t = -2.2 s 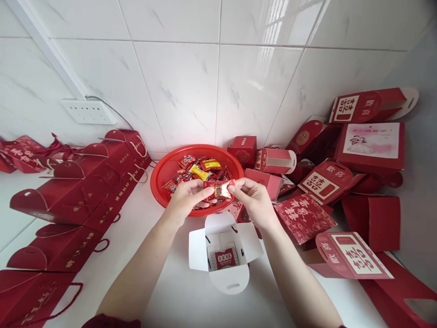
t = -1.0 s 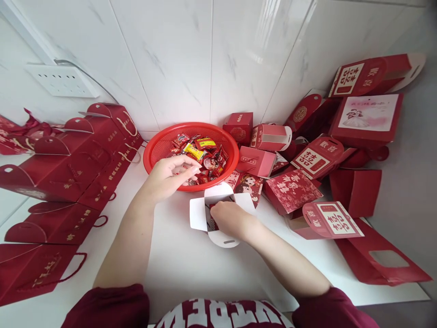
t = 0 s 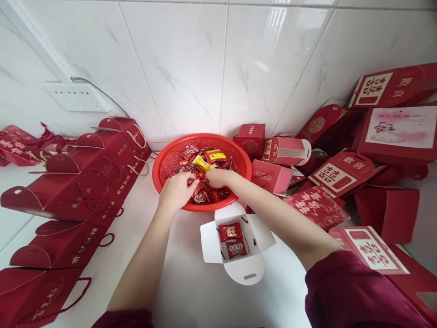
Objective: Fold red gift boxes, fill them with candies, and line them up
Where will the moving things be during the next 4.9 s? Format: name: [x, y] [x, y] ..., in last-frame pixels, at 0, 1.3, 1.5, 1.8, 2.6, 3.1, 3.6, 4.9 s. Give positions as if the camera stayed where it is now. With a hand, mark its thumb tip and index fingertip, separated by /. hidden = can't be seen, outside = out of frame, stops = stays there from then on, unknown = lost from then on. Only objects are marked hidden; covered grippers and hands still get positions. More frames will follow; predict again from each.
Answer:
small orange-red wrapped candy: hidden [206, 181] [208, 177] [227, 182] [228, 198] [231, 207] [236, 214] [236, 209]
left hand: [199, 180]/[197, 181] [203, 178]/[201, 183] [210, 179]/[207, 181] [223, 185]/[219, 195] [235, 205]/[236, 188] [229, 209]/[245, 190] [241, 218]/[250, 204] [240, 215]/[240, 210]
right hand: [207, 190]/[208, 185] [209, 177]/[203, 166] [210, 175]/[207, 170] [227, 180]/[229, 184] [234, 191]/[232, 209] [236, 204]/[230, 208] [236, 217]/[241, 208] [247, 204]/[249, 211]

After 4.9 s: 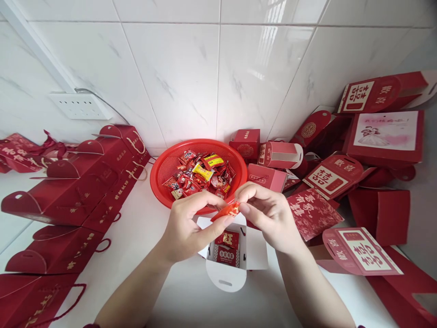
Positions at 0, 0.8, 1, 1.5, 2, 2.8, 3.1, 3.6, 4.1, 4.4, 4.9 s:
small red gift box with cord handle: [227, 251] [227, 251] [227, 251] [227, 251] [227, 251] [227, 251] [233, 251] [231, 245] [238, 261] [238, 258] [235, 261]
small orange-red wrapped candy: [227, 210] [224, 209] [223, 207] [221, 206] [229, 234] [219, 241] [219, 241] hidden hidden hidden hidden
left hand: [230, 216]/[229, 211] [227, 212]/[223, 214] [225, 211]/[222, 214] [225, 210]/[222, 211] [202, 199]/[204, 200] [191, 253]/[190, 244] [209, 268]/[207, 231] [215, 244]/[216, 245] [228, 268]/[219, 256] [227, 264]/[220, 256] [215, 249]/[227, 236]
right hand: [236, 205]/[238, 211] [230, 200]/[231, 209] [231, 198]/[230, 208] [229, 203]/[229, 208] [232, 224]/[231, 226] [281, 238]/[277, 225] [258, 286]/[257, 228] [246, 250]/[244, 231] [245, 266]/[244, 235] [245, 260]/[241, 252] [245, 267]/[237, 251]

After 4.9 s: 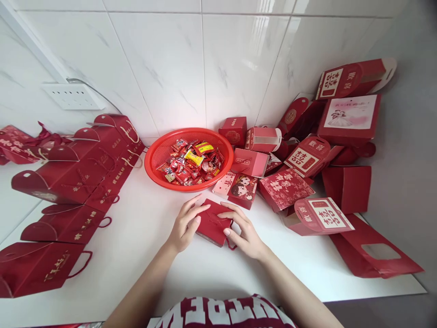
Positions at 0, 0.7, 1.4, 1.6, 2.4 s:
small red gift box with cord handle: [214, 222] [219, 222] [203, 216] [205, 215] [156, 226]
left hand: [200, 217]/[211, 208] [224, 234]/[228, 204] [204, 218]/[204, 192] [209, 220]/[208, 194] [161, 236]/[162, 215]
right hand: [224, 229]/[219, 218] [240, 215]/[235, 205] [239, 212]/[238, 203] [235, 216]/[234, 203] [215, 251]/[205, 233]

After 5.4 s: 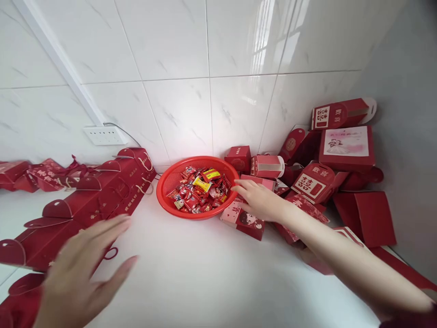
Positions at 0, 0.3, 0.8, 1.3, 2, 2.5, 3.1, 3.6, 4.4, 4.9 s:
small red gift box with rounded flaps: [238, 159] [239, 156] [237, 155] [230, 216] [227, 258] [227, 254] [229, 254] [230, 252] [227, 257] [223, 253]
right hand: [241, 200]/[232, 189] [228, 161]/[229, 153] [235, 161]/[238, 142] [246, 246]/[246, 187] [230, 255]/[228, 263] [225, 264]/[229, 264] [246, 242]/[266, 256] [240, 244]/[253, 255] [231, 232]/[228, 234] [228, 274]/[223, 268]

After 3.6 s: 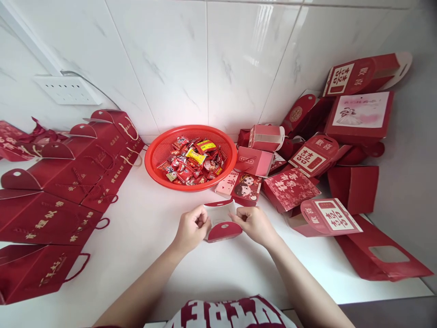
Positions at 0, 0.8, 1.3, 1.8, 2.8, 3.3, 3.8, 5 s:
small red gift box with rounded flaps: [222, 221] [219, 226] [215, 223] [207, 217] stops
left hand: [209, 221]/[204, 224] [207, 209]/[200, 221] [199, 205]/[197, 212] unknown
right hand: [232, 214]/[244, 224] [224, 203]/[221, 205] [220, 241]/[215, 236] [208, 236]/[206, 220] [193, 275]/[196, 277] [195, 273]/[199, 275] [196, 271]/[196, 269] [213, 174]/[217, 181]

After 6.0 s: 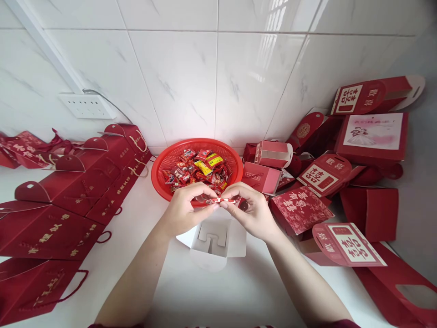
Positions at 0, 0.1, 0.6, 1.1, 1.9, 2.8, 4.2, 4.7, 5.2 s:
red and white floral wrapped candy: [220, 200] [220, 201] [234, 202] [211, 242] [210, 245] [216, 242] stops
red candy packet with white label: hidden hidden hidden hidden hidden hidden hidden [217, 174] [217, 190]
left hand: [218, 204]/[218, 202] [219, 204]/[218, 203] [205, 214]/[194, 225] [203, 233]/[199, 242] [203, 233]/[199, 241] [190, 201]/[197, 194] [202, 191]/[196, 193] [209, 172]/[205, 180] [219, 185]/[219, 185]
right hand: [223, 203]/[222, 202] [223, 204]/[222, 203] [234, 205]/[224, 195] [223, 242]/[216, 244] [222, 243]/[215, 255] [260, 202]/[249, 203] [248, 194]/[243, 197] [229, 175]/[222, 180] [223, 187]/[225, 192]

